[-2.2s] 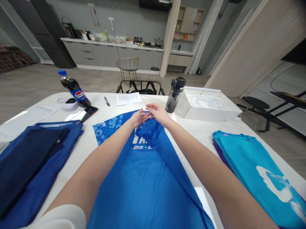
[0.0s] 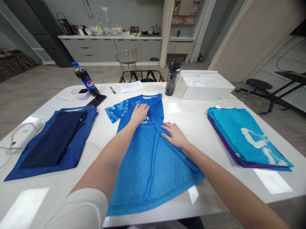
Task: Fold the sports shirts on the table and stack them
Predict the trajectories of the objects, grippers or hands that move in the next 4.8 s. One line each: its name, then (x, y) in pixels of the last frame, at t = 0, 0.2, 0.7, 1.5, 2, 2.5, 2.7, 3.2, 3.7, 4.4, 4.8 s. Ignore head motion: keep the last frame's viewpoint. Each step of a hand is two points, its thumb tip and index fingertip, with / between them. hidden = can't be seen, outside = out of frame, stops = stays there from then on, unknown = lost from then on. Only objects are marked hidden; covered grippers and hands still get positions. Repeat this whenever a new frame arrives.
bright blue sports shirt with patterned sleeves: (148, 145) (147, 146) (146, 146) (147, 155) (144, 155) (144, 156) (144, 154) (144, 148) (147, 141) (147, 138) (148, 135)
left hand: (150, 113)/(152, 109) (158, 128)/(160, 127) (177, 161)/(181, 156) (165, 194)/(165, 194) (163, 198)/(168, 194) (154, 213)/(155, 207) (152, 194)/(154, 187) (141, 122)/(143, 121) (140, 104)/(138, 103) (118, 104)/(115, 103) (112, 105)/(111, 108)
right hand: (163, 135)/(161, 127) (165, 132)/(164, 126) (184, 166)/(190, 169) (194, 200)/(186, 196) (189, 207)/(185, 206) (178, 221)/(180, 215) (179, 201)/(179, 197) (165, 122)/(166, 122) (162, 99)/(164, 101) (148, 97)/(148, 96) (131, 99)/(128, 95)

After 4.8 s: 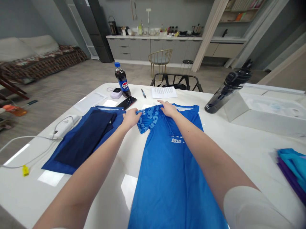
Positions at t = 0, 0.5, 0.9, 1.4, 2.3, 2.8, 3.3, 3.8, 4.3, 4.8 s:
bright blue sports shirt with patterned sleeves: (175, 159) (181, 160) (181, 157) (182, 157) (184, 175) (188, 184) (198, 213) (201, 206) (201, 201) (197, 193)
left hand: (141, 113)/(139, 115) (191, 100)/(187, 103) (179, 112)/(181, 108) (175, 104)/(174, 105) (179, 155)/(177, 146) (158, 195)/(155, 184) outside outside outside outside
right hand: (162, 108)/(159, 102) (178, 102)/(176, 102) (197, 114)/(198, 117) (201, 117)/(203, 117) (189, 165)/(190, 151) (182, 180)/(178, 165) (186, 200)/(180, 191) outside/(187, 214) (206, 224)/(197, 217) outside

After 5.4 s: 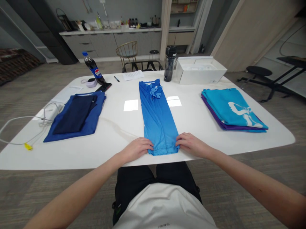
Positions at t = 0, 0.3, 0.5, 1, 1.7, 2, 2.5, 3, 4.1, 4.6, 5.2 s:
bright blue sports shirt with patterned sleeves: (157, 116) (156, 107) (156, 91) (153, 98) (153, 96) (153, 95) (151, 92) (152, 92) (149, 112) (151, 116) (151, 119)
left hand: (149, 150)/(154, 151) (149, 129)/(156, 130) (147, 92)/(149, 92) (143, 86)/(142, 84) (151, 86)/(149, 84) (149, 88)/(148, 85) (154, 101)/(152, 96) (143, 106)/(143, 105) (139, 129)/(140, 127) (139, 135)/(141, 133) (146, 131)/(144, 124)
right hand: (180, 145)/(176, 147) (177, 121)/(174, 122) (173, 86)/(171, 89) (160, 83)/(159, 85) (152, 86)/(152, 83) (155, 86)/(157, 84) (159, 101)/(161, 96) (165, 102)/(167, 104) (165, 122)/(168, 126) (167, 129)/(169, 132) (163, 131)/(163, 127)

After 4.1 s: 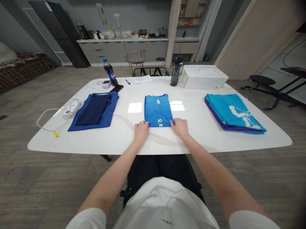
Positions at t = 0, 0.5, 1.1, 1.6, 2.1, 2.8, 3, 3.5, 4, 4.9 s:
bright blue sports shirt with patterned sleeves: (158, 111) (159, 114) (159, 117) (160, 119) (159, 119) (159, 118) (159, 118) (159, 117) (162, 119) (260, 100)
left hand: (148, 125)/(149, 124) (148, 130)/(150, 128) (154, 127)/(153, 121) (157, 111)/(156, 107) (155, 104)/(152, 100) (150, 103)/(148, 99) (147, 101)/(143, 99) (147, 101)/(146, 101) (155, 99)/(154, 97) (253, 70)/(251, 69)
right hand: (171, 121)/(174, 124) (174, 126)/(174, 129) (170, 127)/(169, 124) (163, 110)/(163, 107) (159, 103)/(162, 100) (165, 100)/(170, 98) (166, 99)/(168, 100) (166, 99)/(166, 100) (177, 101)/(176, 100) outside

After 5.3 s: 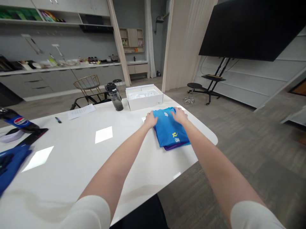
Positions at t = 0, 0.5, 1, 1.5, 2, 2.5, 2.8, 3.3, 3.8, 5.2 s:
dark navy sports shirt: (4, 162) (4, 162) (4, 162) outside outside outside (53, 169) (45, 182) (35, 187) (28, 204)
left hand: (157, 116)/(153, 111) (148, 129)/(150, 129) (69, 165)/(76, 161) outside outside (79, 152)/(83, 153) (106, 160)/(109, 160) (105, 139)/(106, 132) (94, 149)/(87, 142) (78, 150)/(83, 143)
right hand: (172, 111)/(174, 107) (156, 124)/(156, 124) (90, 161)/(91, 162) (51, 170)/(59, 165) (54, 166)/(62, 163) (92, 138)/(96, 138) (119, 145)/(120, 144) (99, 183)/(101, 171) (96, 162)/(99, 160) (85, 153)/(88, 153)

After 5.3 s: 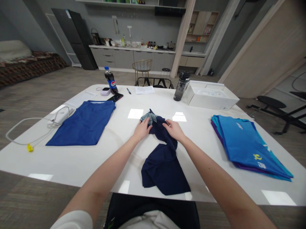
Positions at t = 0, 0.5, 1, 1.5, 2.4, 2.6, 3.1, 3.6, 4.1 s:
dark navy sports shirt: (164, 153) (162, 145) (161, 139) (161, 130) (157, 121) (158, 122) (159, 119) stops
left hand: (151, 125)/(151, 119) (151, 122)/(153, 119) (150, 125)/(149, 119) (151, 122)/(151, 119) (151, 114)/(149, 109) (153, 115)/(155, 112) (158, 122)/(159, 118) (158, 120)/(158, 117) (169, 147)/(162, 133)
right hand: (164, 123)/(165, 125) (174, 117)/(176, 115) (183, 112)/(184, 112) (168, 123)/(168, 120) (160, 118)/(162, 113) (162, 116)/(165, 115) (163, 120)/(163, 118) (164, 132)/(161, 130) (171, 126)/(170, 125)

